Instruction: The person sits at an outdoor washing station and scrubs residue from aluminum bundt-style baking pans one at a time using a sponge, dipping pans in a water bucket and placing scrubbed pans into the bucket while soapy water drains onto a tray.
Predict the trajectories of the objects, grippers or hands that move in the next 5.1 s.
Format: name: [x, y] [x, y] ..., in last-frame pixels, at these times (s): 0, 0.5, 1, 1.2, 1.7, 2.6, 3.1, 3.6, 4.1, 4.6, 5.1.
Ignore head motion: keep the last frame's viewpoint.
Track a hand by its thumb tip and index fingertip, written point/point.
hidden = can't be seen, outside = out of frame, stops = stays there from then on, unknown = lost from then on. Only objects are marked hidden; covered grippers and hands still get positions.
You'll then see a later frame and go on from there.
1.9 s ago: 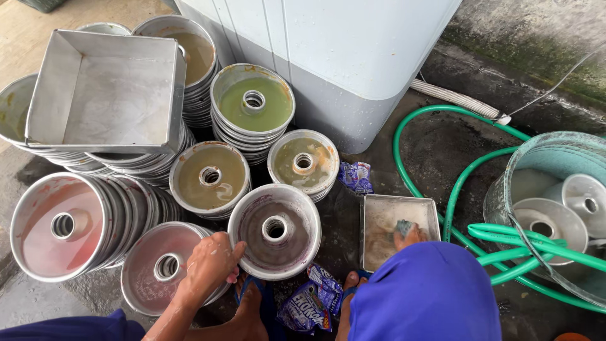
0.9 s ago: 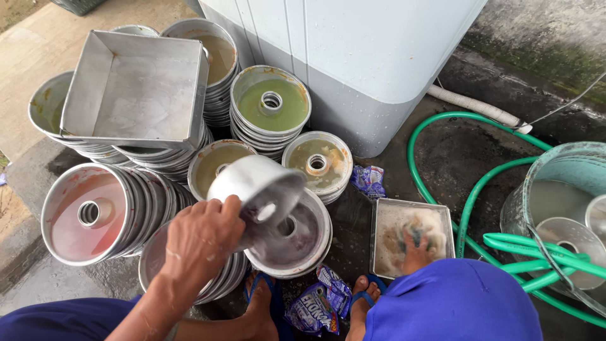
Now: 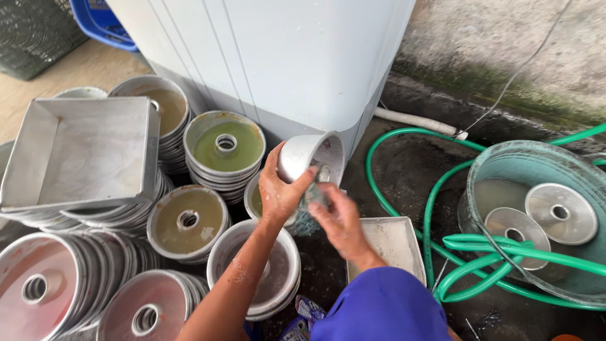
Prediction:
green scouring sponge: [311, 204] [299, 215] [314, 205] [311, 226] [317, 206] [314, 219] hidden hidden hidden hidden [253, 200]
aluminum bundt pan: [312, 163] [316, 187] [322, 177] [317, 200] [335, 179] [327, 192] [331, 196] [332, 184] [311, 186] [307, 186] [283, 180]
left hand: [312, 169]/[282, 141] [307, 170]/[300, 164] [301, 178]/[293, 174] [311, 188]/[307, 191] [312, 177]/[305, 165] [318, 178]/[313, 166] [334, 196]/[317, 167] [339, 216]/[315, 160] [316, 193]/[297, 146] [309, 191]/[292, 152] [245, 159]/[263, 155]
right hand: [328, 206]/[325, 193] [283, 222]/[285, 199] [305, 219]/[302, 207] [305, 239]/[293, 221] [319, 217]/[315, 201] [320, 208]/[319, 191] [315, 186]/[324, 172] [323, 181]/[323, 170] [301, 186]/[305, 165] [296, 190]/[295, 171] [276, 223]/[263, 214]

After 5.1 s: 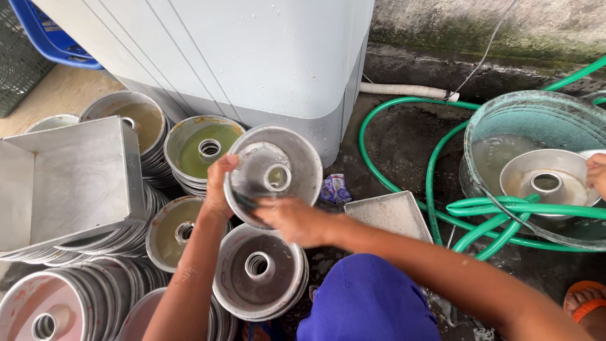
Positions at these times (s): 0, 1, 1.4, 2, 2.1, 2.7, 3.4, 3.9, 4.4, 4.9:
green scouring sponge: [246, 202] [270, 183] [294, 163] [336, 128] [328, 147] [345, 138] [333, 182] [345, 139] [534, 167] [395, 224]
aluminum bundt pan: [274, 176] [298, 176] [282, 210] [320, 182] [322, 177] [316, 163] [311, 174] [339, 177] [481, 136] [543, 192]
left hand: [230, 162]/[249, 154] [261, 161]/[266, 149] [268, 168]/[269, 180] [286, 154]/[273, 175] [288, 157]/[284, 176] [263, 154]/[279, 165] [290, 152]/[300, 161] [322, 151]/[312, 162] [246, 198]/[234, 192] [223, 269]/[227, 277]
right hand: [273, 221]/[259, 215] [261, 189]/[251, 180] [297, 195]/[277, 181] [307, 150]/[316, 140] [300, 152]/[321, 151] [333, 126]/[312, 127] [325, 184]/[321, 173] [332, 136]/[335, 135] [523, 133]/[529, 135] [384, 222]/[398, 208]

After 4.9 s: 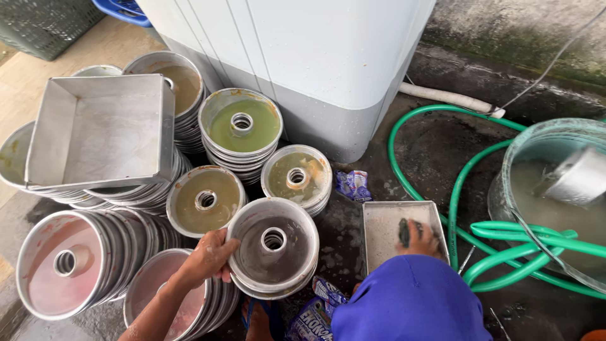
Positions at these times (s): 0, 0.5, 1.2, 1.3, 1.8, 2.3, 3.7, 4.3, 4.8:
green scouring sponge: [409, 232] [378, 238] [412, 237] [395, 245] [371, 220] [338, 186] [322, 191] [339, 193] hidden
aluminum bundt pan: [273, 242] [225, 236] [278, 242] [275, 204] [333, 170] [346, 149] [356, 164] [363, 176] [359, 172]
left hand: [235, 242]/[237, 251] [212, 232]/[200, 232] [267, 283]/[260, 213] [279, 244]/[252, 176] [331, 160]/[311, 132] [332, 151]/[310, 132] [328, 161]/[328, 149] [347, 162]/[343, 154] [361, 169]/[343, 140]
right hand: [398, 228]/[416, 217] [387, 243]/[399, 226] [402, 249]/[408, 224] [392, 242]/[395, 227] [322, 194]/[311, 182] [321, 200]/[322, 184] [322, 202]/[322, 176] [330, 199]/[329, 186] [347, 174]/[347, 158]

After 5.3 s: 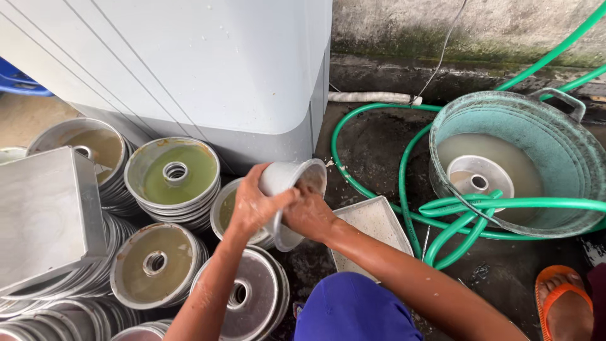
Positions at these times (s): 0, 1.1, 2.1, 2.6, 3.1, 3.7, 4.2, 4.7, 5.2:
green scouring sponge: hidden [265, 205] [321, 153] [321, 155] [319, 199] [319, 223] [486, 164] [364, 240] [366, 246]
aluminum bundt pan: [294, 199] [292, 193] [306, 197] [300, 192] [297, 195] [297, 185] [505, 154] [525, 180] [525, 180]
aluminum bundt pan: [238, 294] [238, 294] [238, 294] [238, 294] [238, 294] [238, 294] [238, 294] [239, 294] [220, 293]
left hand: [293, 191]/[269, 163] [258, 175]/[262, 173] [261, 177]/[277, 179] [277, 177]/[285, 188] [272, 170]/[282, 178] [250, 173]/[267, 176] [201, 281]/[177, 286] [208, 307]/[195, 316] [187, 312]/[197, 316]
right hand: [284, 203]/[281, 189] [258, 230]/[265, 197] [317, 152]/[301, 151] [326, 149]/[324, 161] [328, 180]/[321, 181] [337, 174]/[324, 174] [505, 151]/[493, 144] [363, 261]/[363, 227] [364, 248]/[379, 227]

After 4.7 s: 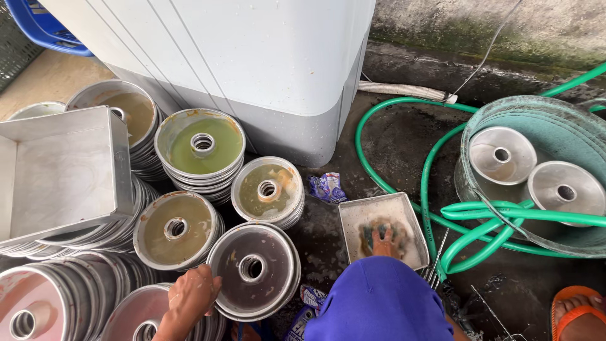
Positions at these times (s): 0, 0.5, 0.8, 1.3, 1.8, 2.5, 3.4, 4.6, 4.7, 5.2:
green scouring sponge: [377, 234] [377, 241] [392, 236] [397, 239] [382, 227] hidden [310, 209] hidden hidden hidden
aluminum bundt pan: [252, 269] [237, 265] [189, 264] [193, 254] [223, 244] [315, 185] [330, 181] [315, 198] [318, 209] [325, 184]
left hand: [220, 277]/[207, 284] [200, 279]/[209, 284] [151, 275]/[150, 285] [193, 273]/[181, 270] [230, 282]/[185, 216] [310, 180]/[294, 156] [307, 175]/[301, 167] [298, 171]/[302, 172] [301, 173]/[306, 180] [320, 169]/[299, 153]
right hand: [373, 254]/[378, 221] [376, 242]/[394, 224] [374, 243]/[391, 228] [377, 241]/[392, 233] [370, 226]/[386, 223] [312, 201]/[301, 191] [311, 217]/[308, 206] [322, 205]/[305, 188] [328, 197]/[309, 181] [312, 199]/[303, 184]

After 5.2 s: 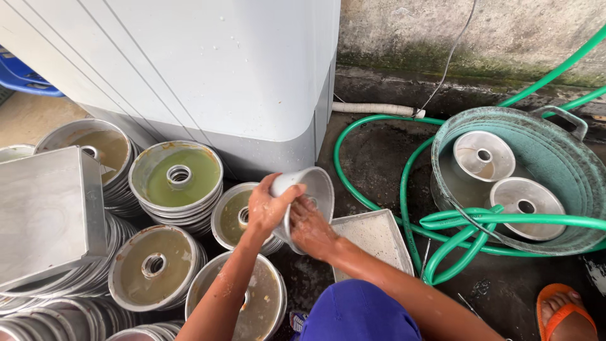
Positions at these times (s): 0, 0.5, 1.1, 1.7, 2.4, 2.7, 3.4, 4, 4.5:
green scouring sponge: hidden hidden hidden hidden hidden [290, 175] [293, 196] [298, 183] [281, 181]
aluminum bundt pan: [303, 207] [311, 204] [308, 193] [307, 197] [290, 185] [284, 197] [279, 210] [277, 202] [278, 201]
left hand: [298, 191]/[278, 177] [319, 206]/[287, 173] [311, 210]/[271, 171] [307, 238]/[276, 174] [286, 213]/[263, 158] [274, 179]/[263, 161] [288, 184]/[265, 176] [277, 172]/[261, 171] [267, 194]/[255, 169]
right hand: [294, 222]/[283, 208] [304, 200]/[303, 194] [301, 191]/[298, 168] [307, 178]/[296, 180] [297, 178]/[280, 188] [271, 205]/[293, 171] [278, 225]/[274, 193] [283, 219]/[294, 200] [273, 185]/[274, 177]

